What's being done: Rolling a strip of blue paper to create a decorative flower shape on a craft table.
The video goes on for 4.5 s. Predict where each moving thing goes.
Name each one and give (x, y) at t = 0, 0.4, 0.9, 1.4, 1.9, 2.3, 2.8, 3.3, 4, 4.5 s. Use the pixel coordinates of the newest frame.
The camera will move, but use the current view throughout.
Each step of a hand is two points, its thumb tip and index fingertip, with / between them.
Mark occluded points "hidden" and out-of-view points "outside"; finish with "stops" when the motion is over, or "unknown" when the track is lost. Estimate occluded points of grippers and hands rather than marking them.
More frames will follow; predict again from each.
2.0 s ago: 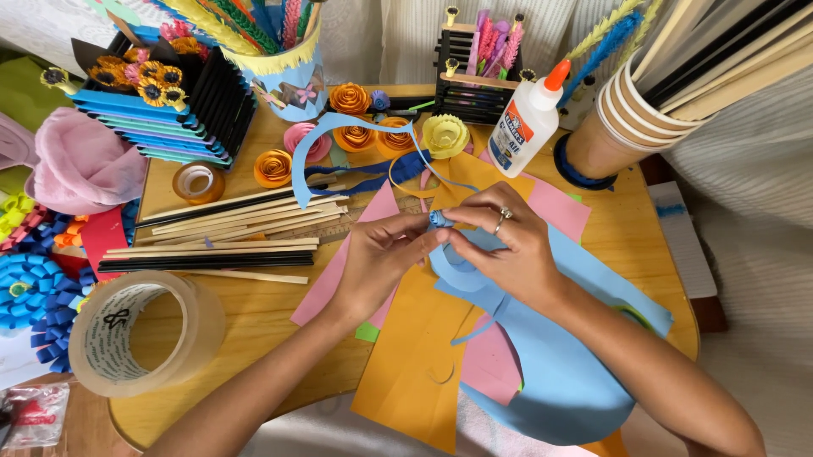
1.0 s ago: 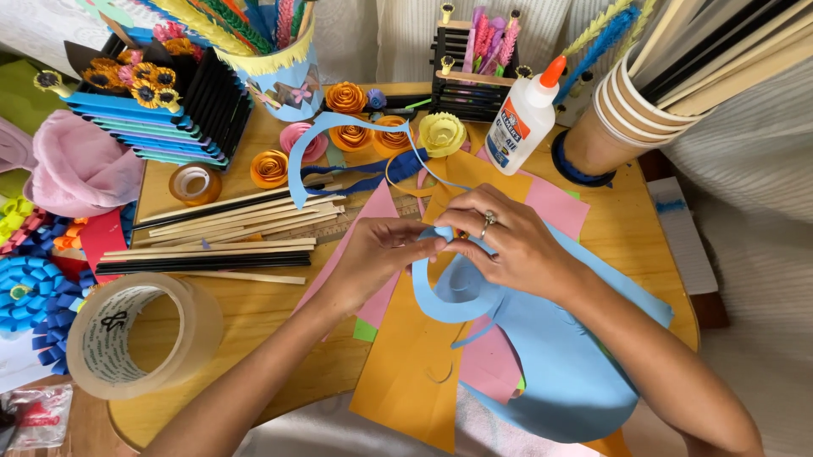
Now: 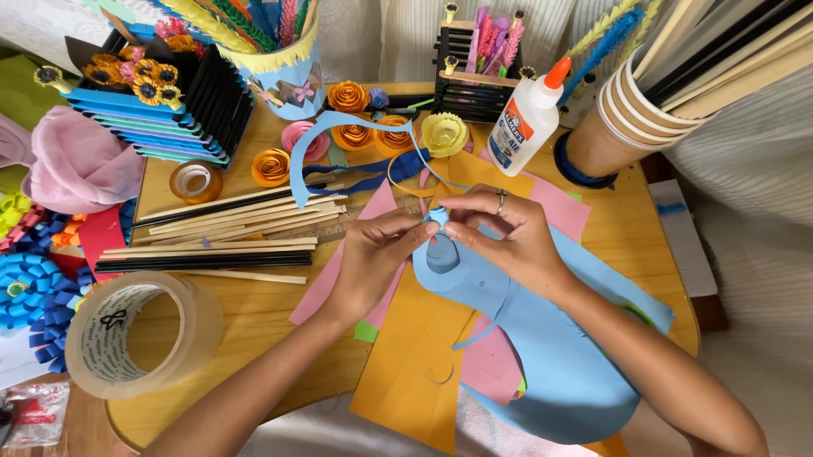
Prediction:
left hand: (438, 229)/(441, 231) (438, 232)/(437, 227) (434, 227)/(445, 223) (444, 230)/(442, 226) (447, 242)/(445, 226) (430, 224)/(441, 217) (431, 220)/(440, 205) (449, 239)/(438, 209) (439, 234)/(441, 222) (435, 227)/(438, 219)

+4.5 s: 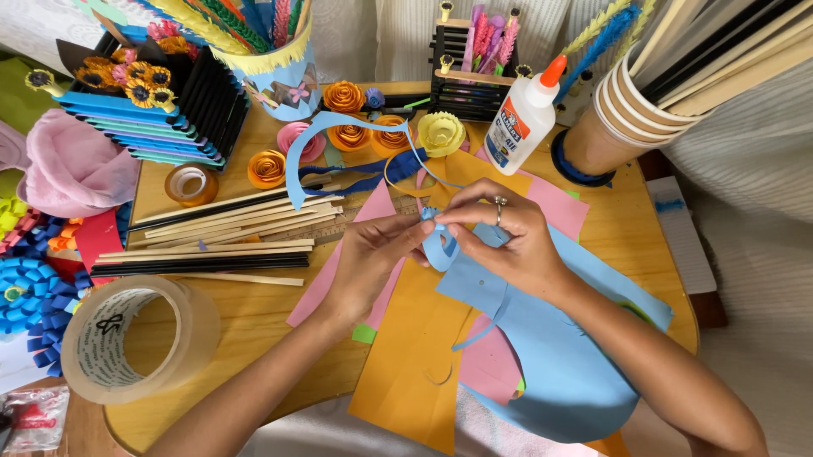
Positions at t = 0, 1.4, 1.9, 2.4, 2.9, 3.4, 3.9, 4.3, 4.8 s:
left hand: (433, 227)/(435, 219) (434, 231)/(436, 224) (424, 226)/(431, 213) (426, 229)/(436, 211) (441, 242)/(445, 226) (435, 237)/(441, 224) (435, 239)/(439, 241) (439, 238)/(442, 231) (439, 232)/(438, 227)
right hand: (451, 225)/(436, 214) (446, 227)/(445, 205) (449, 222)/(435, 217) (448, 228)/(440, 209) (446, 226)/(446, 207) (446, 228)/(439, 215) (434, 247)/(423, 220) (442, 240)/(433, 202) (445, 229)/(445, 212)

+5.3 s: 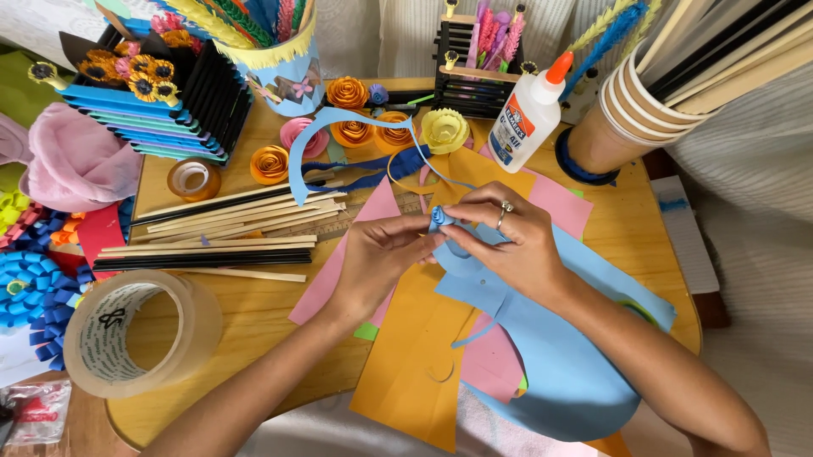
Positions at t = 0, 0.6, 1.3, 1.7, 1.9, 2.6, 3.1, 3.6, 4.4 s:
left hand: (441, 241)/(441, 220) (433, 225)/(441, 218) (441, 238)/(444, 226) (443, 238)/(441, 222) (436, 229)/(438, 213) (452, 240)/(447, 221) (437, 237)/(442, 222) (441, 237)/(442, 220) (452, 237)/(454, 219)

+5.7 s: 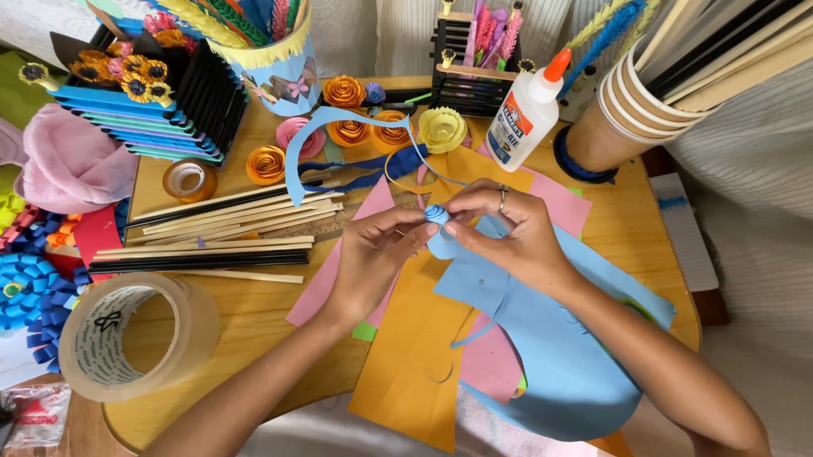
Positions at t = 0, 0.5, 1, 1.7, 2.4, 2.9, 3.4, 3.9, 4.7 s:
right hand: (450, 229)/(442, 207) (452, 221)/(452, 205) (450, 217)/(439, 214) (448, 223)/(440, 206) (455, 217)/(459, 194) (448, 223)/(446, 207) (444, 229)/(443, 212) (448, 225)/(455, 207) (447, 221)/(445, 222)

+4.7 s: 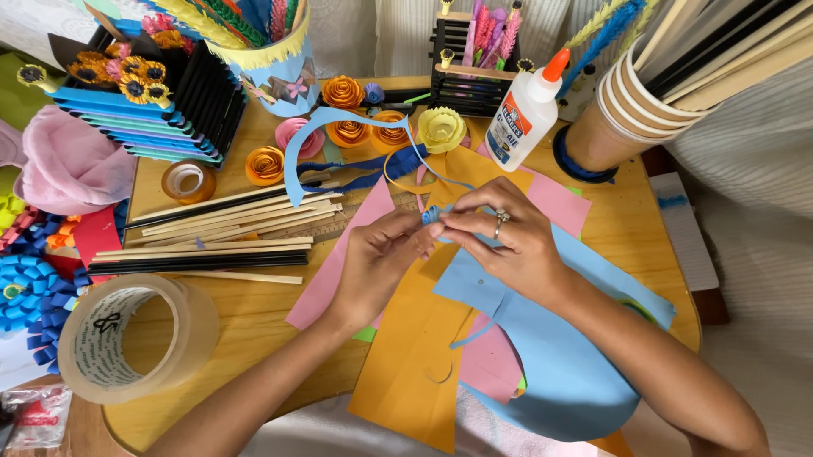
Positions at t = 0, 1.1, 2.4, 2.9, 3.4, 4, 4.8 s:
light blue rolled paper flower strip: (432, 217) (445, 216) (431, 223) (435, 228) (445, 227) (443, 230) (434, 230)
left hand: (434, 233)/(438, 225) (448, 242)/(445, 227) (434, 239)/(441, 228) (431, 247)/(438, 237) (461, 248)/(454, 240) (454, 259)/(444, 248) (429, 239)/(435, 213)
right hand: (445, 221)/(443, 222) (456, 221)/(455, 202) (444, 224)/(438, 219) (440, 233)/(428, 213) (450, 228)/(441, 209) (445, 236)/(441, 212) (446, 229)/(430, 210)

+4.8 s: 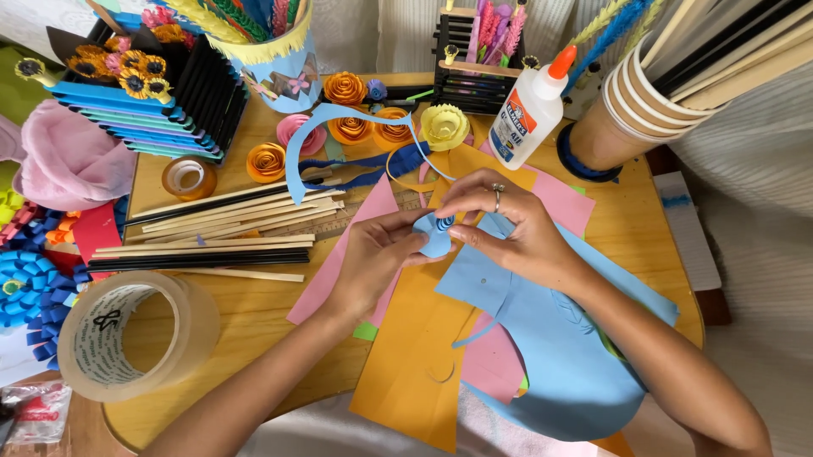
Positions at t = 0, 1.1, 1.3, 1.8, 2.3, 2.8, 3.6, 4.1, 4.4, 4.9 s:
left hand: (433, 238)/(438, 212) (430, 227)/(440, 212) (447, 239)/(444, 210) (442, 236)/(432, 204) (433, 224)/(433, 209) (425, 226)/(432, 210) (441, 239)/(430, 210) (436, 234)/(419, 205) (438, 228)/(424, 205) (434, 230)/(419, 199)
right hand: (450, 229)/(434, 210) (456, 226)/(434, 194) (458, 223)/(437, 194) (437, 241)/(441, 223) (449, 224)/(442, 213) (447, 226)/(441, 217) (451, 228)/(430, 207) (436, 238)/(434, 212) (444, 231)/(436, 221) (445, 230)/(435, 198)

